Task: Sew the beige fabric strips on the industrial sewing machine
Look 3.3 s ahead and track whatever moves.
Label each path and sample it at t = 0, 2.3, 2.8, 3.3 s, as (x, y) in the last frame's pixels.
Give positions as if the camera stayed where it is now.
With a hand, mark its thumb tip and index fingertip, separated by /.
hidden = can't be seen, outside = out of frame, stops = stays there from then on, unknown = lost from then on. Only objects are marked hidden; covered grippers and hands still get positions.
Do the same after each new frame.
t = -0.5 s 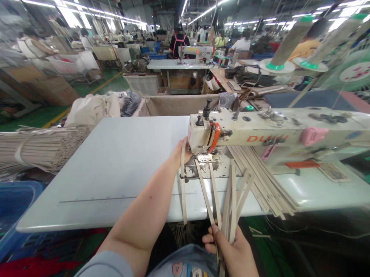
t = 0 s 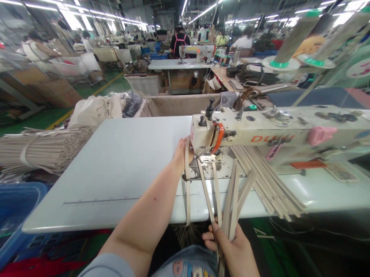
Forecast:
left hand: (193, 148)/(199, 142) (195, 160)/(192, 140) unknown
right hand: (211, 220)/(215, 220) (217, 233)/(214, 235) (216, 230)/(216, 223) (213, 220)/(214, 211)

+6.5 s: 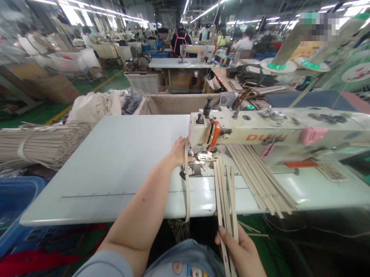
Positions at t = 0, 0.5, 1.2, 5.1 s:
bunch of beige fabric strips: (225, 209) (217, 209) (213, 207) (215, 210)
right hand: (218, 222)/(217, 236) (211, 221)/(208, 213) (207, 210)/(210, 202) (206, 212)/(203, 212)

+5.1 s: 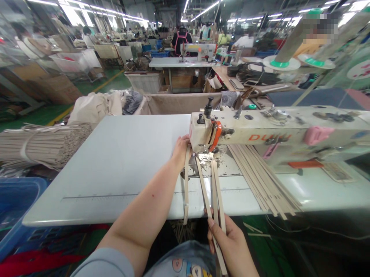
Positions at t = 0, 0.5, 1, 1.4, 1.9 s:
bunch of beige fabric strips: (217, 212) (218, 213) (220, 218) stops
single beige fabric strip: (186, 183) (186, 184) (191, 185) (194, 185) (196, 189)
left hand: (194, 146)/(198, 141) (194, 160)/(191, 141) (196, 168)/(195, 145) (194, 167)/(195, 144) (195, 164)/(191, 141)
right hand: (207, 214)/(205, 213) (209, 217)/(207, 214) (216, 229)/(207, 229) (218, 227)/(211, 219) (217, 228)/(209, 221)

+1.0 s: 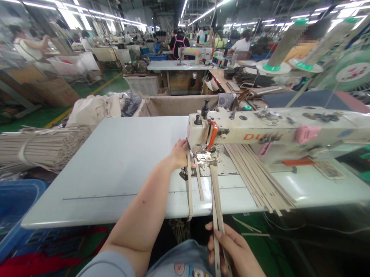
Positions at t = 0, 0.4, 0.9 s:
right hand: (214, 226)/(205, 226) (216, 223)/(209, 217) (215, 224)/(208, 218)

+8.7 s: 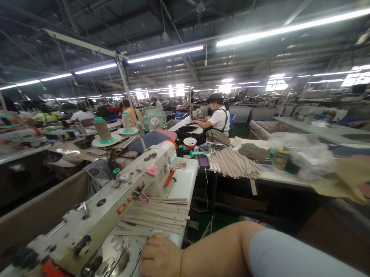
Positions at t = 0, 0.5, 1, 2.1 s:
right hand: outside/(147, 270) (146, 266)/(137, 274) outside outside

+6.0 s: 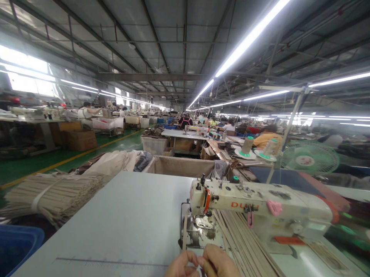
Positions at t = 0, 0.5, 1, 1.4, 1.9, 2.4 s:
metal bobbin case: (200, 270) (191, 258) (189, 261) (187, 265) (188, 271) outside
small silver bobbin: hidden (188, 256) (206, 249) (219, 244) (212, 240) (214, 240)
right hand: (200, 254)/(207, 269) (205, 240)/(203, 251) (203, 240)/(203, 238) (206, 238)/(212, 245) (205, 234)/(214, 243) (207, 235)/(216, 241)

